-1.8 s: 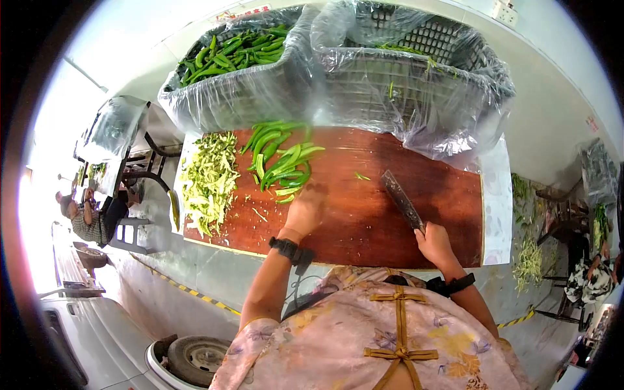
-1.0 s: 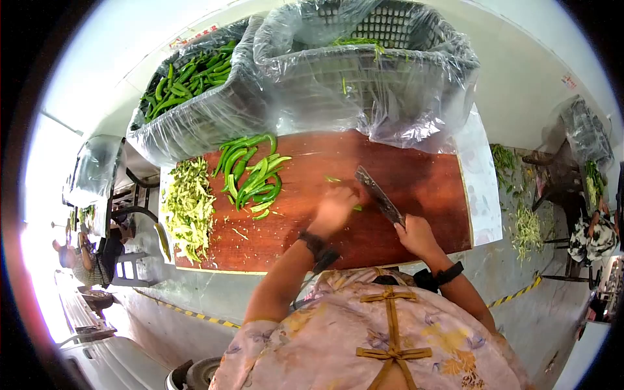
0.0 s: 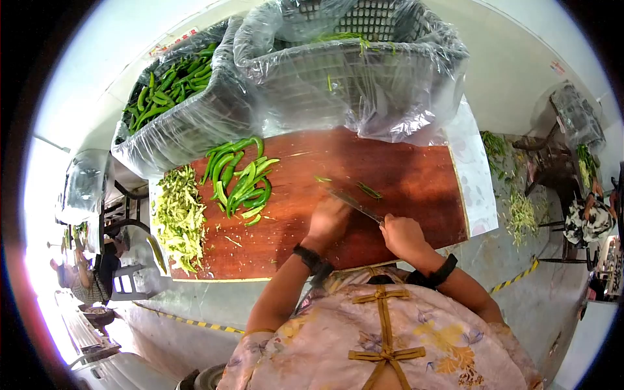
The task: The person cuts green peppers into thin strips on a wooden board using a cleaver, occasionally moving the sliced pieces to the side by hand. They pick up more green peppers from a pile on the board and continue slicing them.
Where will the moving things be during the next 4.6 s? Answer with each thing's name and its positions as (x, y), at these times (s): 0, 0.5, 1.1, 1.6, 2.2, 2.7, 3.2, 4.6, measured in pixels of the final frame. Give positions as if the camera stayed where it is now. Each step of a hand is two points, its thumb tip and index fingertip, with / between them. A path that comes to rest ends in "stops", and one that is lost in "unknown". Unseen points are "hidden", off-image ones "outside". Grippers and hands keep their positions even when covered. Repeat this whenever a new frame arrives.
steel cleaver: (355, 205) (349, 204) (348, 195) (345, 201) (345, 199) (334, 194) (346, 194) (350, 205)
right hand: (382, 225)/(391, 225) (377, 224)/(383, 225) (370, 211)/(378, 212) (374, 222)/(378, 222) (371, 219)/(379, 220) (359, 211)/(366, 211) (367, 212)/(376, 214) (375, 225)/(384, 226)

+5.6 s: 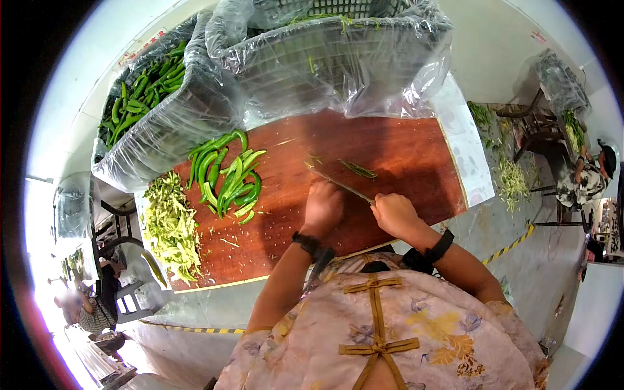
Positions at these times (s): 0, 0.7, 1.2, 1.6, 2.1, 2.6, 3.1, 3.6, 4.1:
steel cleaver: (342, 185) (333, 162) (348, 181) (350, 180) (355, 188) (372, 183) (368, 183) (368, 184) (358, 189)
short green pepper piece: (248, 218) (248, 218) (248, 218) (248, 218) (243, 211) (349, 180) (342, 188) (347, 191) hidden
left hand: (340, 197)/(339, 195) (340, 194)/(344, 189) (338, 196)/(341, 189) (285, 195)/(283, 189) (252, 209)/(251, 204) (350, 188)/(354, 179) (334, 198)/(341, 187) (342, 199)/(349, 185) (346, 202)/(351, 188)
right hand: (374, 206)/(383, 206) (355, 183)/(365, 185) (375, 203)/(385, 204) (379, 205)/(390, 205) (383, 212)/(393, 211) (394, 208)/(403, 208) (391, 208)/(400, 211) (394, 208)/(401, 210) (385, 213)/(394, 213)

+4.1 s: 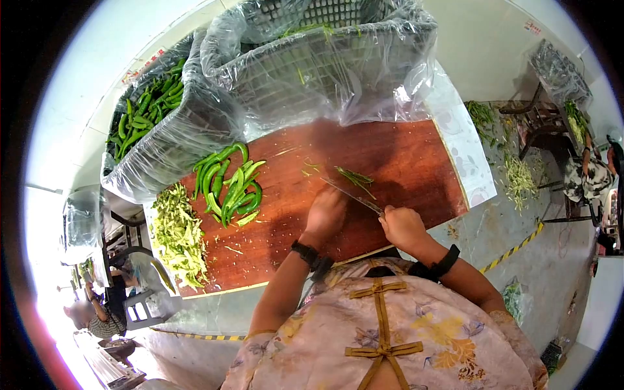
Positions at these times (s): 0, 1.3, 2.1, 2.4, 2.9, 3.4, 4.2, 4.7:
steel cleaver: (354, 195) (345, 194) (342, 192) (341, 194) (342, 183) (342, 192) (344, 193) (322, 174)
right hand: (381, 217)/(390, 217) (375, 215)/(382, 215) (371, 213)/(380, 214) (372, 214)/(377, 214) (366, 203)/(374, 203) (372, 214)/(380, 214) (372, 216)/(381, 215) (348, 196)/(357, 197)

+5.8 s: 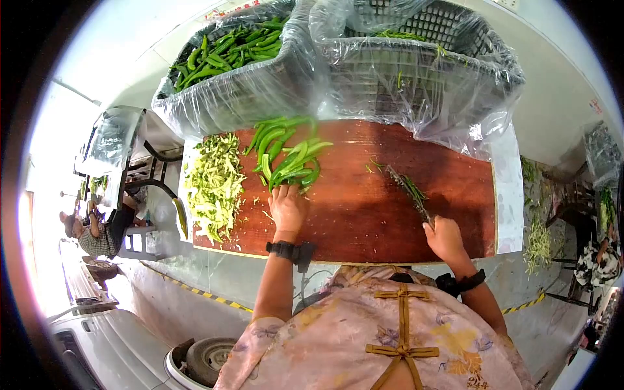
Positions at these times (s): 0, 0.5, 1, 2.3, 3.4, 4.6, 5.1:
steel cleaver: (409, 194) (407, 200) (415, 202) (383, 179) (393, 175) (397, 203) (384, 180)
pale green pepper piece: (287, 190) (335, 191) (383, 193) (391, 196) (393, 196) hidden hidden
left hand: (300, 192)/(298, 183) (362, 176)/(359, 173) (379, 208)/(386, 195) (389, 210)/(396, 202) (389, 208)/(397, 199) (388, 209)/(395, 203) (389, 211)/(395, 205)
right hand: (425, 222)/(434, 226) (421, 231)/(429, 234) (428, 232)/(434, 236) (404, 206)/(410, 209) (411, 203)/(416, 206) (417, 227)/(424, 230) (404, 209)/(410, 212)

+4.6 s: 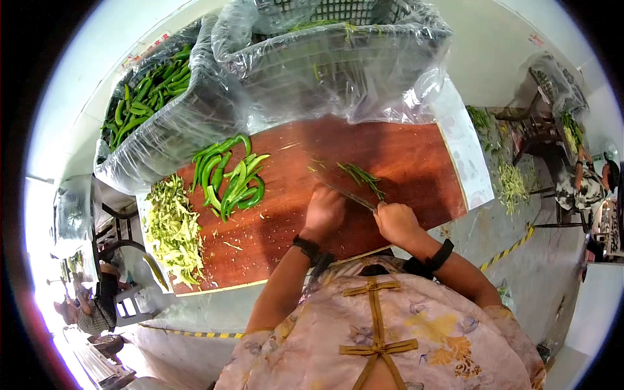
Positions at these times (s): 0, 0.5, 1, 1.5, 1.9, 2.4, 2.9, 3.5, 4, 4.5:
steel cleaver: (348, 194) (328, 175) (350, 195) (326, 169) (344, 191) (325, 167) (346, 191) (335, 169) (344, 191) (335, 169)
right hand: (375, 212)/(384, 212) (357, 198)/(364, 199) (377, 215)/(385, 215) (353, 192)/(360, 194) (374, 212)/(382, 212) (350, 191)/(359, 193) (376, 214)/(384, 214) (358, 192)/(366, 194) (372, 214)/(381, 214) (355, 195)/(365, 197)

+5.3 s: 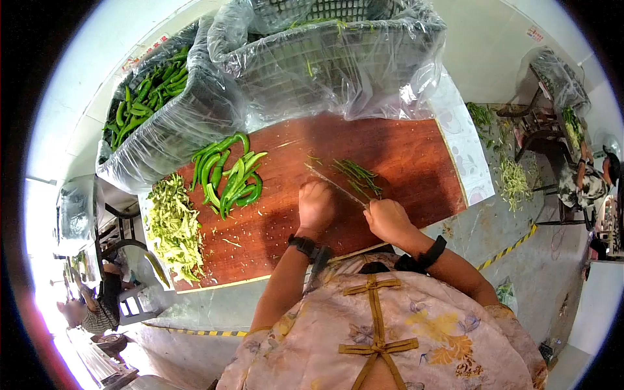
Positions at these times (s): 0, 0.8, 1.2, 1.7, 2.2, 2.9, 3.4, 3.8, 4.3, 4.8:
steel cleaver: (337, 186) (341, 174) (341, 197) (363, 180) (353, 183) (326, 188) (365, 181) (364, 180) (367, 177) (360, 191)
curved dark green pepper: (256, 194) (256, 194) (257, 187) (300, 196) (324, 184) (333, 169) (345, 183) (355, 194) (356, 193) hidden
left hand: (328, 194)/(331, 190) (328, 193)/(328, 192) (260, 197)/(250, 184) (297, 194)/(295, 182) (322, 191)/(312, 185) (296, 197)/(291, 192) (332, 177)/(337, 167) (343, 197)/(347, 190) (350, 198)/(354, 194) (354, 199)/(358, 194)
right hand: (365, 212)/(375, 212) (370, 204)/(379, 205) (369, 219)/(379, 217) (385, 205)/(393, 207) (377, 209)/(385, 211) (352, 209)/(362, 208) (383, 203)/(390, 205) (385, 204)/(391, 206) (391, 204)/(399, 204) (388, 211)/(396, 211)

